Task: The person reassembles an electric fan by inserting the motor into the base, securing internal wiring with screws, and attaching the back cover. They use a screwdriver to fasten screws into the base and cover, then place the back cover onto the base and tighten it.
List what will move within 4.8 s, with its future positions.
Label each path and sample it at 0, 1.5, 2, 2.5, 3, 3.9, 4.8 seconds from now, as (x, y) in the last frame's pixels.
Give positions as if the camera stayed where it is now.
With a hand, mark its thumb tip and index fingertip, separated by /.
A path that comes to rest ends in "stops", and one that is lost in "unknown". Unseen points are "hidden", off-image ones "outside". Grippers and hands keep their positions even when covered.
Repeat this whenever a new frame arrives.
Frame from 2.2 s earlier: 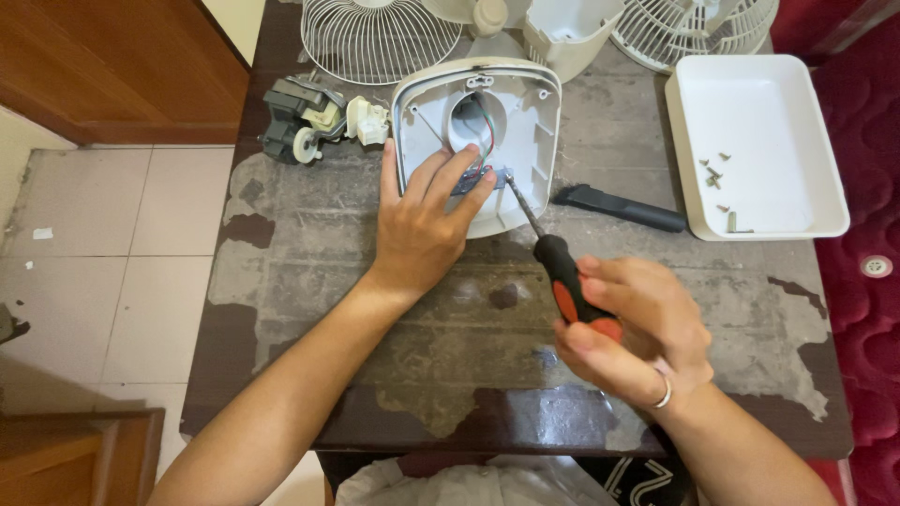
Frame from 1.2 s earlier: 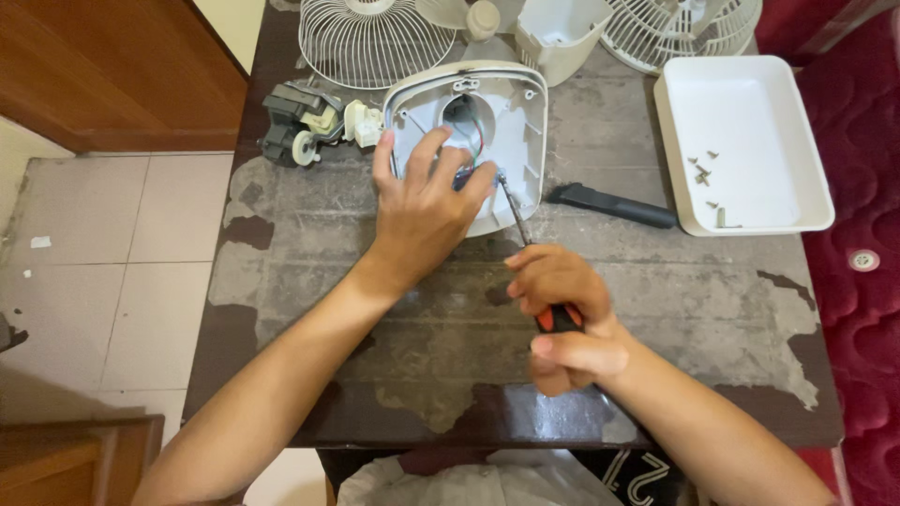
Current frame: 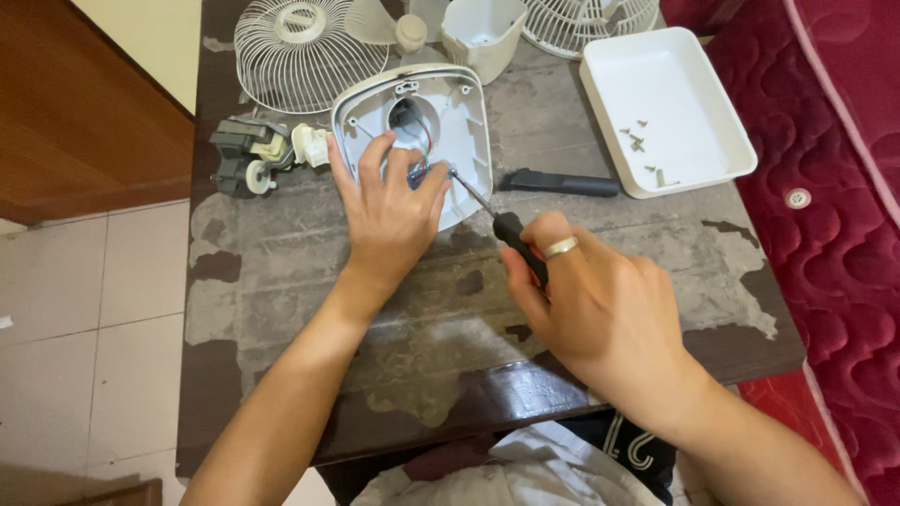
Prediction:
right hand: (504, 254)/(537, 246) (501, 276)/(516, 247) (502, 270)/(516, 245) (510, 274)/(517, 250) (500, 266)/(522, 231) (499, 262)/(523, 226) (504, 240)/(546, 238)

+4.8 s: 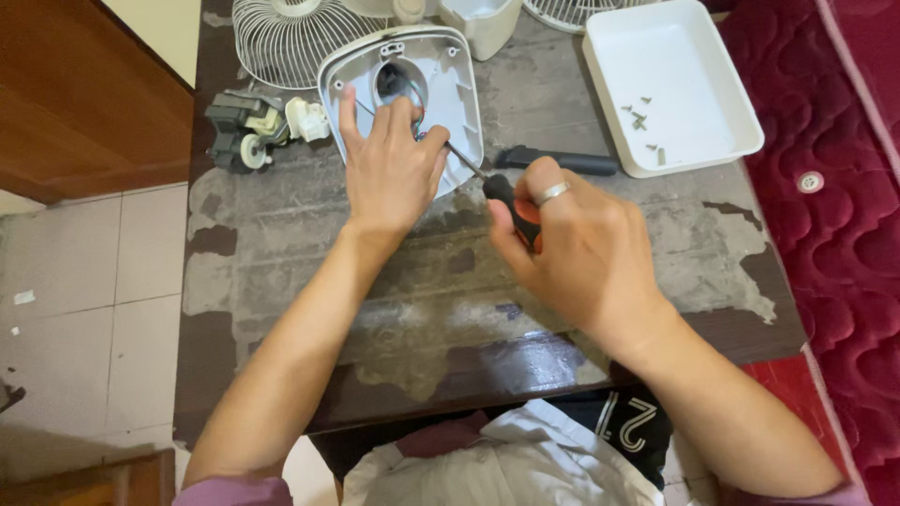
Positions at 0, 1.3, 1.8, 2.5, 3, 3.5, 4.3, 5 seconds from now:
black and orange screwdriver: (498, 188) (483, 180) (491, 180) (472, 179) (484, 176) (481, 178) (472, 180) (473, 177)
right hand: (493, 206)/(534, 203) (485, 212)/(509, 196) (484, 204)/(524, 176) (482, 204)/(491, 176) (487, 202)/(512, 184) (486, 202)/(506, 175) (477, 214)/(493, 192) (483, 210)/(478, 173)

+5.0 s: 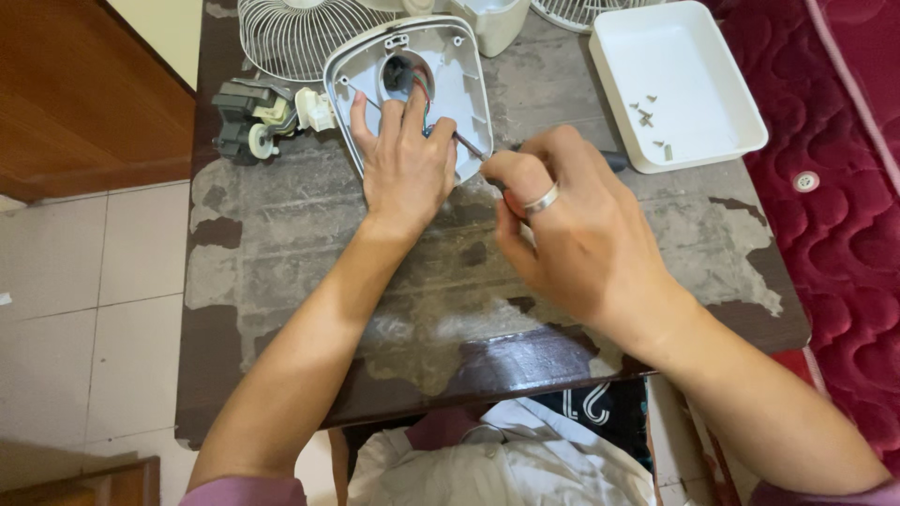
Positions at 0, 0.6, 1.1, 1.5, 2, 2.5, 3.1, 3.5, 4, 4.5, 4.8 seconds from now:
right hand: (501, 201)/(500, 163) (487, 196)/(522, 177) (508, 193)/(504, 157) (507, 193)/(526, 158) (493, 208)/(503, 164) (500, 197)/(524, 154) (489, 203)/(492, 163) (497, 203)/(501, 159) (498, 192)/(522, 141) (492, 190)/(499, 158) (492, 195)/(502, 154)

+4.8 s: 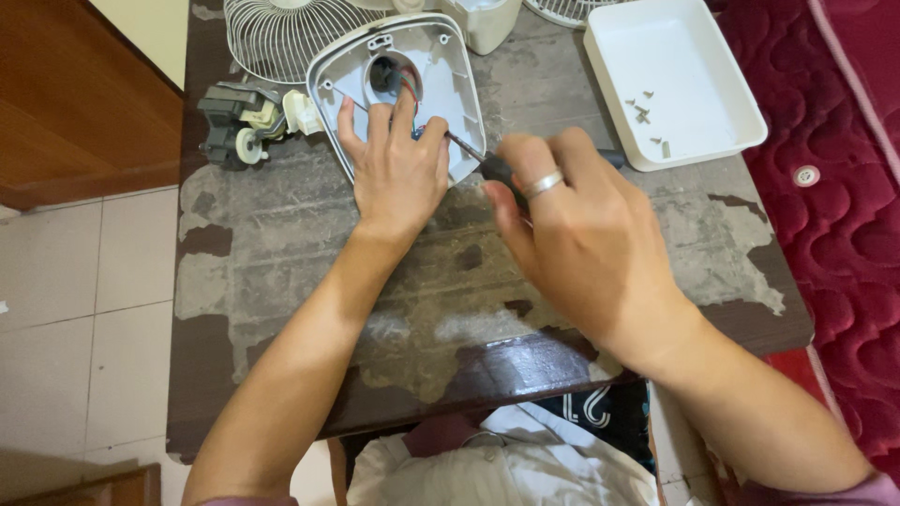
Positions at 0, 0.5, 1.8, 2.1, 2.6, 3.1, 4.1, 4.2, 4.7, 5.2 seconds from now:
black and orange screwdriver: (494, 167) (481, 165) (574, 147) (598, 95) (569, 75) (541, 138) (716, 50) (713, 49) (674, 44) (691, 32)
left hand: (444, 144)/(438, 132) (442, 145)/(437, 131) (442, 145)/(435, 132) (446, 142)/(431, 135) (444, 141)/(435, 133) (435, 138)/(435, 133) (646, 66)/(640, 72) (641, 70)/(635, 74) (613, 62)/(626, 61) (633, 51)/(646, 41)
right hand: (491, 197)/(500, 155) (498, 201)/(488, 162) (631, 122)/(662, 98) (671, 78)/(694, 66) (627, 69)/(635, 68) (569, 139)/(576, 123) (690, 99)/(710, 95) (690, 92)/(707, 89) (670, 76)/(675, 66) (667, 65)/(688, 61)

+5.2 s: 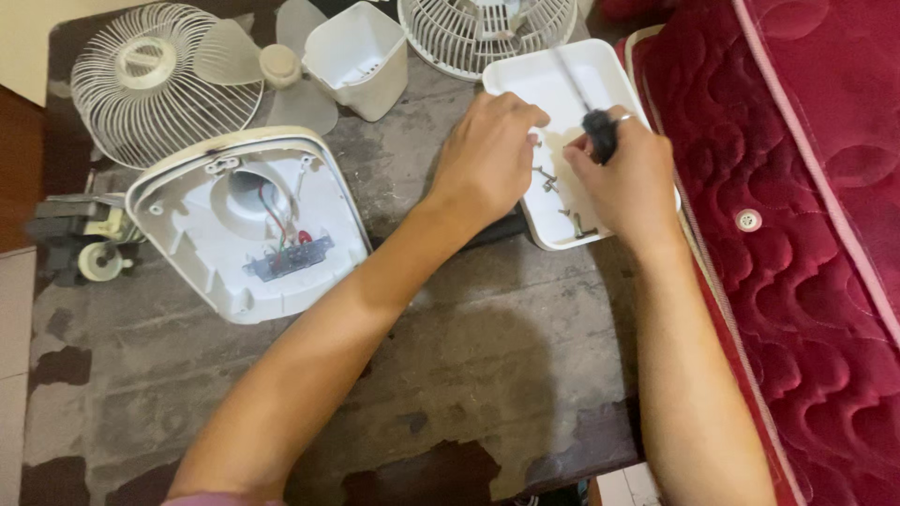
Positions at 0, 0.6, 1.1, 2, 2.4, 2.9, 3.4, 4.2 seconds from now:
black and orange screwdriver: (591, 112) (409, 233) (335, 249) (320, 253) (312, 242) (318, 243) (317, 246) (401, 326)
white plastic fan base: (255, 222) (255, 222) (267, 239) (271, 236) (275, 231) (263, 235) (262, 235) (252, 235)
small metal screw: hidden (360, 296) (312, 272) hidden hidden hidden hidden (302, 266)
left hand: (527, 136)/(542, 123) (290, 322)/(283, 305) (296, 285)/(275, 274) (296, 279)/(273, 259) (288, 270)/(272, 261) (271, 273)/(272, 263) (289, 277)/(277, 260) (296, 284)/(278, 260)
right hand: (569, 147)/(591, 143) (382, 284)/(414, 281) (343, 267)/(356, 261) (341, 268)/(342, 257) (332, 257)/(345, 251) (326, 253)/(340, 250) (328, 256)/(339, 251) (426, 366)/(439, 321)

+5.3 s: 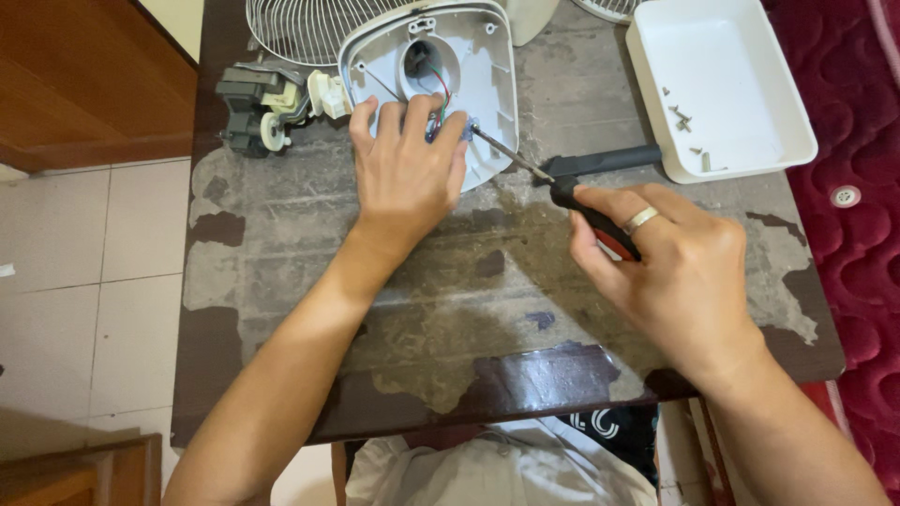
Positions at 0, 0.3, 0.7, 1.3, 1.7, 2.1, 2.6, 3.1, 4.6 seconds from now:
black and orange screwdriver: (562, 188) (560, 190) (573, 190) (542, 187) (524, 174) (537, 177) (540, 172) (544, 172) (527, 171)
right hand: (575, 215)/(584, 194) (577, 212)/(586, 194) (591, 215)/(599, 193) (553, 220)/(557, 190) (535, 218)/(523, 176) (543, 208)/(588, 197) (545, 204)/(606, 187) (541, 184)/(616, 193) (530, 232)/(540, 178)

